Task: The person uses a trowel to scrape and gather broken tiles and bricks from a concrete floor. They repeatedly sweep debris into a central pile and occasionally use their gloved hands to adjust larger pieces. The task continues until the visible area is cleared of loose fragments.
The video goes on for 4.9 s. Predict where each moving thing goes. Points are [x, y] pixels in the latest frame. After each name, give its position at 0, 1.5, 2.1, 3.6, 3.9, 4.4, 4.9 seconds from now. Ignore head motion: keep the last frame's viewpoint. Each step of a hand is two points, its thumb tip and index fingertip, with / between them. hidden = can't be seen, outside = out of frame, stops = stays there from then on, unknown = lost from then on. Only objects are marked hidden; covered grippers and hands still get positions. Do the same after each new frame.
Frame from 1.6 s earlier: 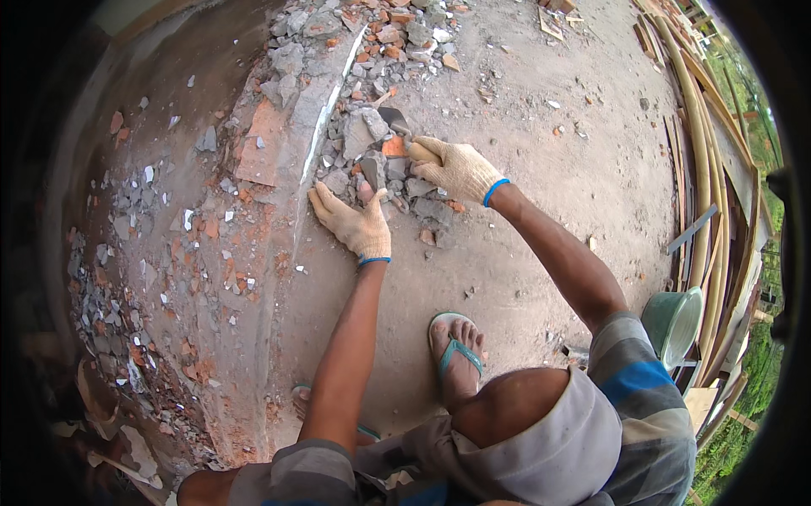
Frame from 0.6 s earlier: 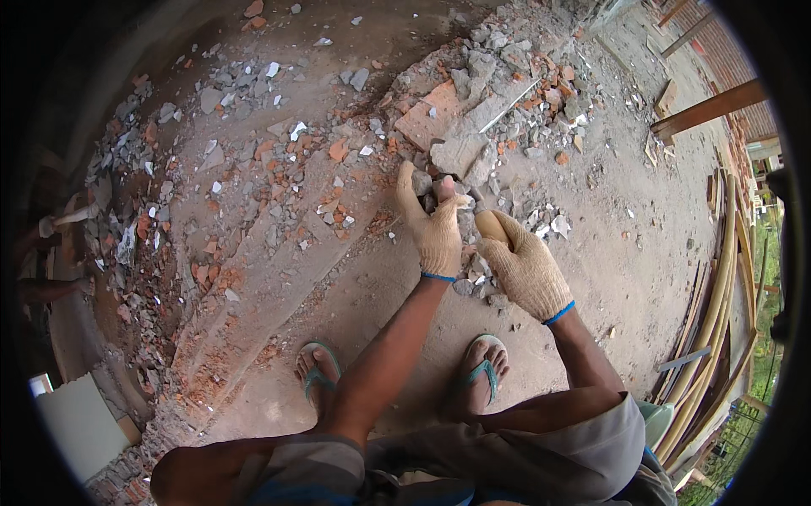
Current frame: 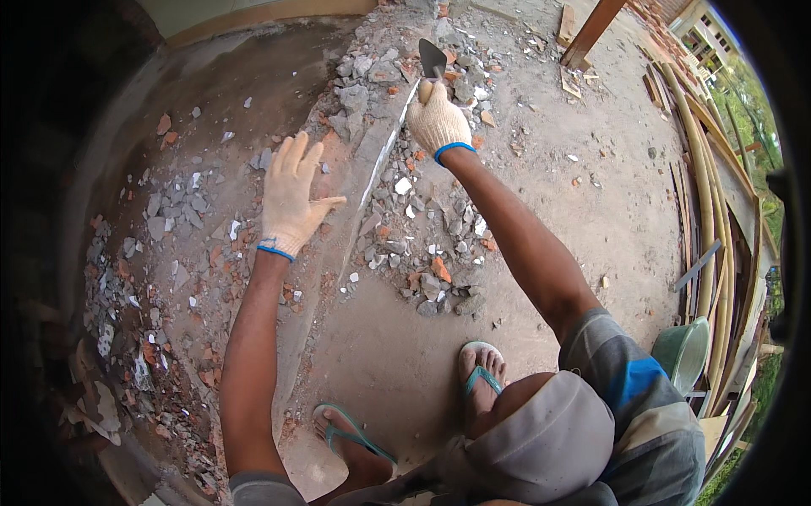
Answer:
metal trowel with wooden handle: [432, 70] [567, 233] [450, 281] [533, 294] [451, 317] [381, 279] [358, 209]
pile of broken brick, tile and mortar pieces: [424, 240] [424, 240] [417, 264] [449, 292] [434, 288] [380, 240] [435, 111]
left hand: [334, 195]/[316, 144] [443, 300]/[381, 263] [434, 277]/[392, 252] [465, 322]/[416, 273] [462, 312]/[426, 270] [391, 264]/[333, 229] [289, 262]/[250, 230]
right hand: [414, 101]/[433, 93] [556, 269]/[568, 257] [461, 316]/[463, 288] [535, 341]/[540, 320] [460, 350]/[462, 325] [395, 321]/[397, 287] [389, 270]/[391, 227]

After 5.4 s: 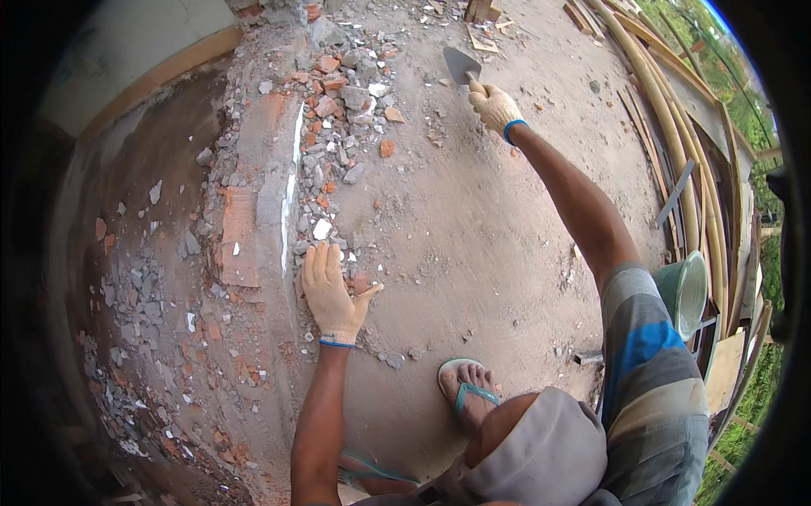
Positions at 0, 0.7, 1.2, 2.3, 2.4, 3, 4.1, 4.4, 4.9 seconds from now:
metal trowel with wooden handle: [468, 73] [409, 102] [404, 21] [404, 38] [405, 36] [369, 117] [418, 232] [419, 258] [350, 290]
pile of broken brick, tile and mortar pieces: [345, 114] [357, 130] [369, 179] [369, 179] [369, 179] [365, 182] [375, 220] [378, 240] [312, 288]
left hand: [377, 283]/[330, 246] [375, 277]/[347, 243] [376, 276]/[351, 245] [372, 279]/[349, 245] [373, 279]/[350, 244] [371, 271]/[351, 241] [403, 233]/[354, 208] [403, 250]/[354, 231] [319, 281]/[284, 275]
right hand: [467, 92]/[472, 93] [432, 120]/[424, 98] [402, 42]/[405, 31] [424, 65]/[417, 47] [418, 60]/[413, 43] [410, 134]/[380, 114] [428, 257]/[431, 224] [428, 288]/[432, 255] [373, 330]/[370, 286]

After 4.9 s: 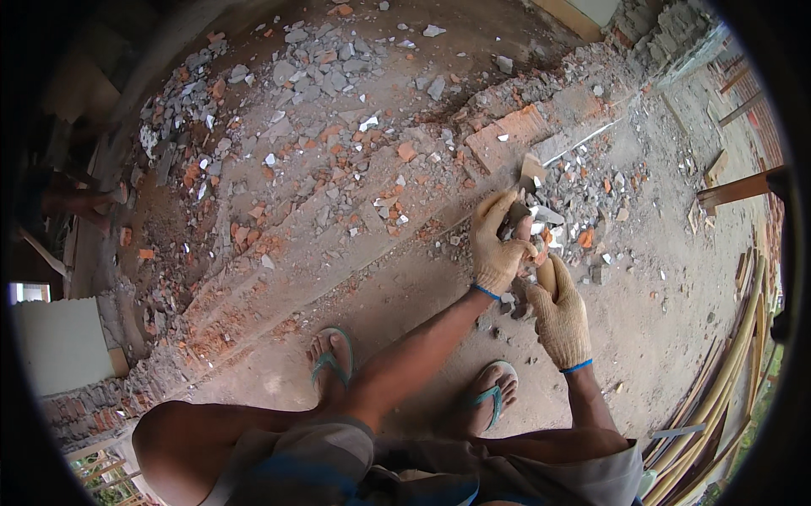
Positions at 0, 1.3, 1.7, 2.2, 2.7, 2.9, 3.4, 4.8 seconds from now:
metal trowel with wooden handle: [541, 250] [591, 219] [544, 268] [513, 295] [388, 23] [518, 64] [598, 367] [591, 206]
pile of broken brick, tile and mortar pieces: [539, 221] [539, 236] [543, 246] [529, 255] [570, 278] [570, 278] [570, 278] [583, 245]
left hand: [525, 222]/[508, 190] [509, 270]/[480, 218] [510, 264]/[474, 216] [500, 255]/[482, 233] outside/[254, 10] [443, 57]/[401, 10] [498, 159]/[514, 124] [472, 285]/[446, 241]
right hand: [531, 288]/[547, 263] [590, 242]/[599, 226] [539, 291]/[544, 270] [508, 319]/[519, 299] [394, 77]/[402, 67] [521, 122]/[532, 102] [575, 389]/[579, 385] [595, 244]/[600, 221]

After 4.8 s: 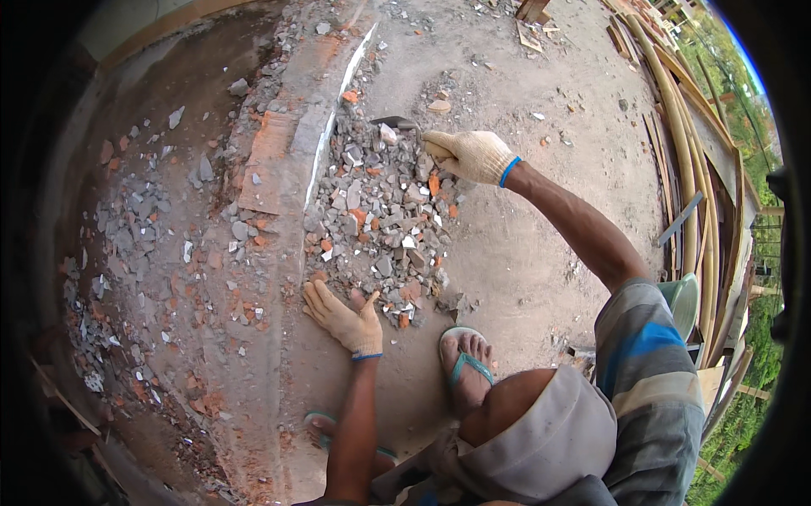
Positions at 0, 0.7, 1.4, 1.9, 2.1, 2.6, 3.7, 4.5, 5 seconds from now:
metal trowel with wooden handle: [408, 128] [400, 164] [397, 195] [402, 286] [403, 290] [98, 221] [417, 293] [141, 221] [529, 179]
pile of broken brick, tile and mortar pieces: [383, 215] [378, 242] [377, 242] [376, 255] [362, 260] [374, 297] [385, 241] stops
left hand: [372, 289]/[315, 280] [367, 279]/[307, 276] [369, 252]/[313, 250] [371, 271]/[333, 257] [362, 268]/[335, 256] [58, 261]/[76, 257] [407, 284]/[361, 264] [93, 244]/[85, 274] [379, 295]/[314, 276]
right hand: [442, 156]/[430, 131] [439, 196]/[417, 166] [417, 232]/[411, 210] [415, 313]/[411, 287] [411, 319]/[411, 288] [125, 251]/[146, 241] [435, 322]/[433, 289] [177, 261]/[192, 244] [520, 217]/[535, 197]

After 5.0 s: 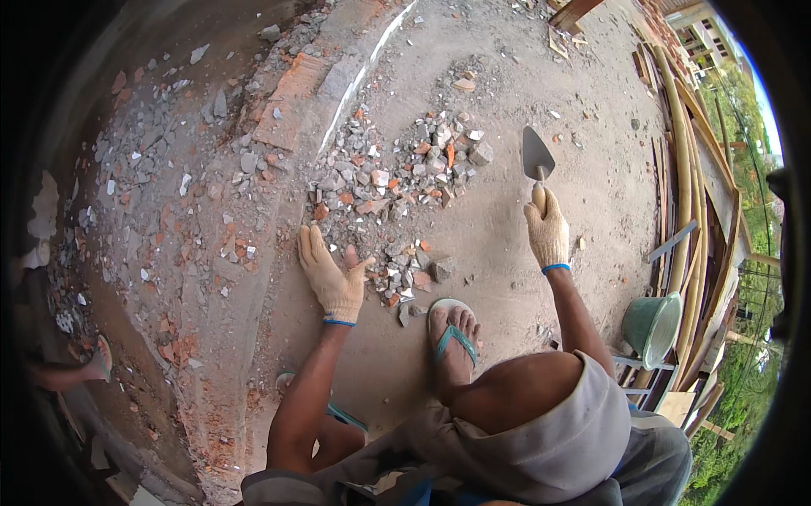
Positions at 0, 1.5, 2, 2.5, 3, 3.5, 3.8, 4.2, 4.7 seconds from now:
metal trowel with wooden handle: [539, 168] [399, 214] [404, 262] [182, 200] [349, 122] [465, 251] [415, 272] [378, 261] [224, 80]
pile of broken brick, tile and mortar pieces: [395, 196] [374, 221] [374, 230] [389, 255] [389, 255] [411, 249] [386, 243] [355, 234] [364, 259]
left hand: [375, 255]/[313, 224] [364, 223]/[306, 215] [368, 238]/[329, 226] [148, 177]/[159, 169] [262, 203]/[214, 171] [410, 274]/[360, 232] [413, 268]/[365, 230] [364, 226]/[325, 207] [137, 172]/[106, 170]
right hand: [524, 202]/[541, 187] [422, 241]/[409, 205] [416, 292]/[411, 262] [205, 221]/[230, 217] [383, 179]/[390, 145] [474, 303]/[481, 279] [427, 307]/[429, 277] [385, 292]/[382, 263] [261, 117]/[272, 109]

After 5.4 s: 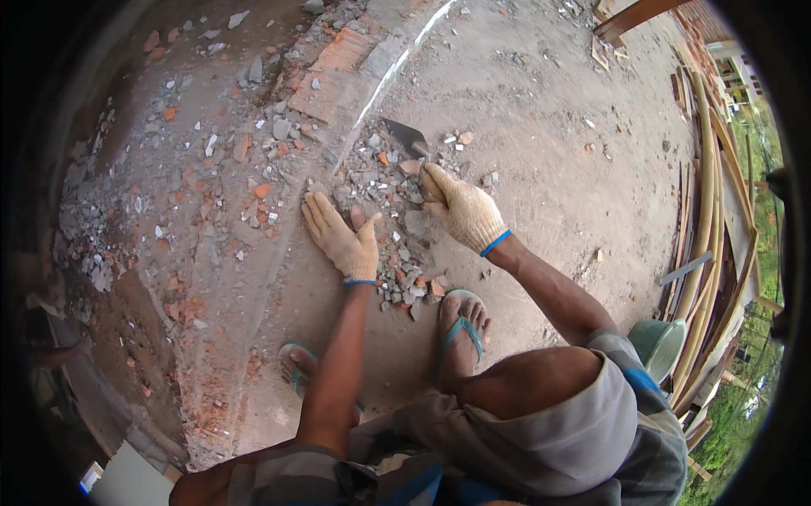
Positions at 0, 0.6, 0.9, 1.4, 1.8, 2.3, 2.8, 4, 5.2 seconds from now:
metal trowel with wooden handle: [416, 148] [503, 147] [441, 204] [403, 252] [190, 134] [454, 119] [384, 221] [518, 214] [190, 125]
pile of broken brick, tile and mortar pieces: [399, 221] [402, 241] [403, 236] [383, 238] [393, 252] [393, 252] [393, 257] [409, 269] [171, 123]
left hand: [377, 208]/[313, 193] [354, 218]/[328, 195] [385, 223]/[345, 194] [386, 217]/[356, 197] [140, 104]/[139, 114] [361, 236]/[322, 199] [365, 226]/[326, 206] [384, 259]/[340, 219] [160, 112]/[164, 102]
right hand: [433, 203]/[431, 165] [502, 197]/[513, 167] [454, 248]/[458, 217] [411, 281]/[411, 251] [208, 160]/[224, 152] [453, 163]/[465, 136] [415, 270]/[406, 239] [519, 259]/[523, 242] [189, 158]/[214, 153]

